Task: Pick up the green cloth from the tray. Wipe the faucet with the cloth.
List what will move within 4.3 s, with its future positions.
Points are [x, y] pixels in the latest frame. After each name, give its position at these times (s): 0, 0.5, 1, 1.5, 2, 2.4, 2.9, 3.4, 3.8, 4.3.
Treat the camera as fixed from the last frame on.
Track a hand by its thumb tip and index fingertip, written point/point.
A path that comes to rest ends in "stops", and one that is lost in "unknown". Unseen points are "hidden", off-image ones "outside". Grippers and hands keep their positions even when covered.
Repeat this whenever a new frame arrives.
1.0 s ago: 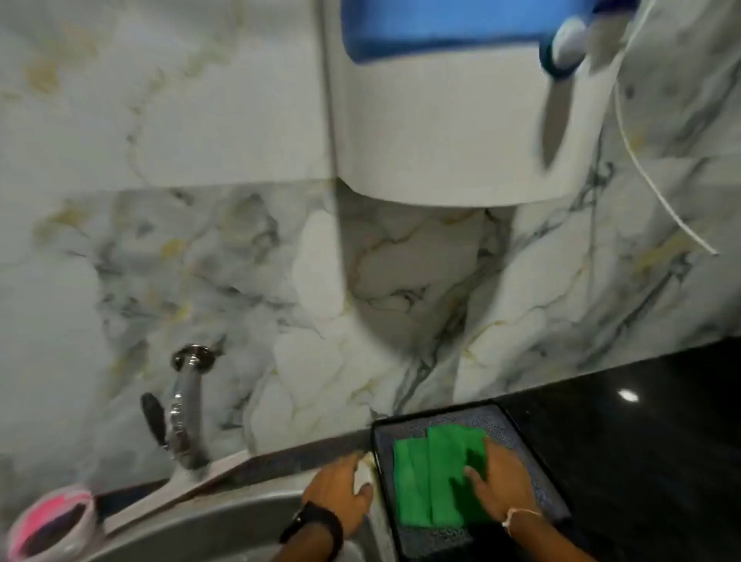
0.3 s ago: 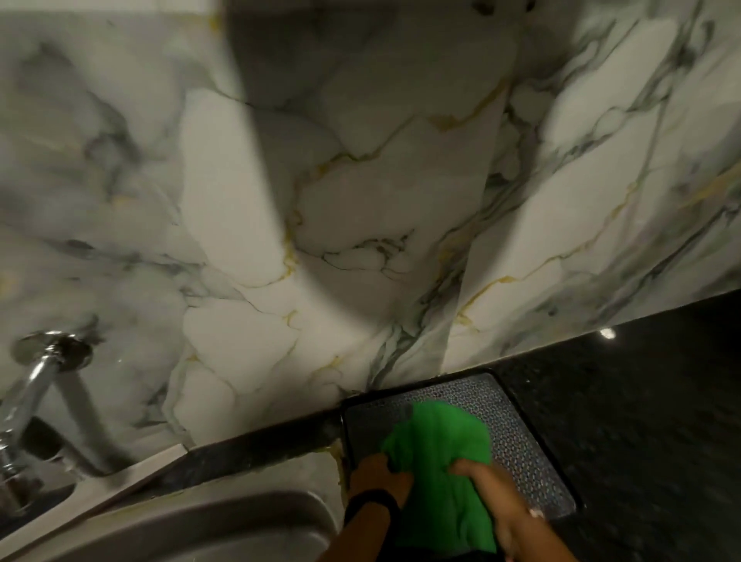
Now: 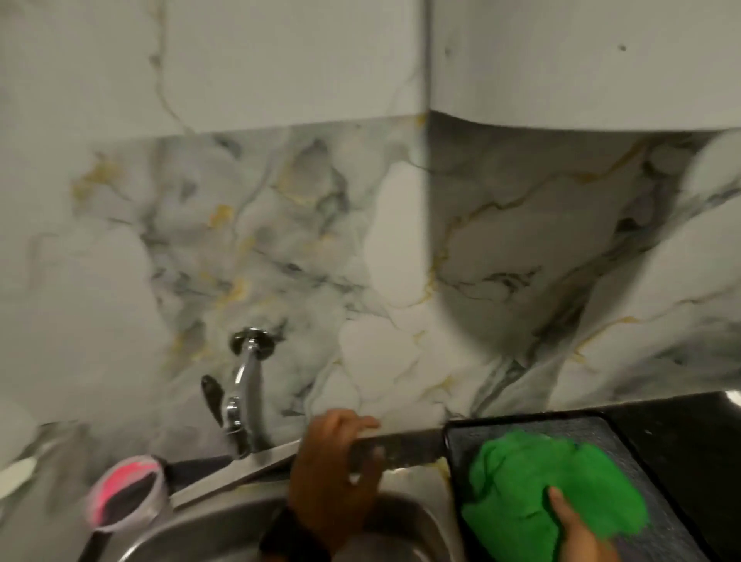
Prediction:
green cloth: [544, 492] [232, 344] [198, 374] [248, 354] [231, 375] [201, 378] [193, 375] [196, 373] [207, 455] [218, 441]
left hand: [377, 448]/[377, 428] [205, 269]/[224, 226] stops
right hand: [520, 505]/[538, 503] [215, 380]/[229, 351] [248, 350]/[215, 359] [206, 382]/[224, 363] [231, 355]/[217, 360] [255, 347]/[217, 357] [207, 412]/[213, 399] [213, 387]/[213, 391] [254, 399]/[227, 419] [249, 372]/[213, 395]

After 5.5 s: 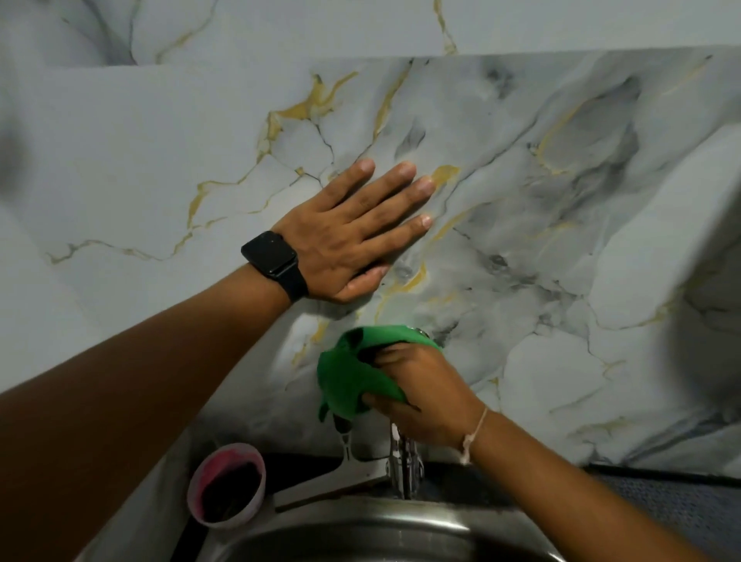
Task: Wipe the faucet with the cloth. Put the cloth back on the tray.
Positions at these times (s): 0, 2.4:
green cloth: [361, 369] outside
left hand: [392, 251]/[430, 194] outside
right hand: [365, 392]/[358, 374] outside

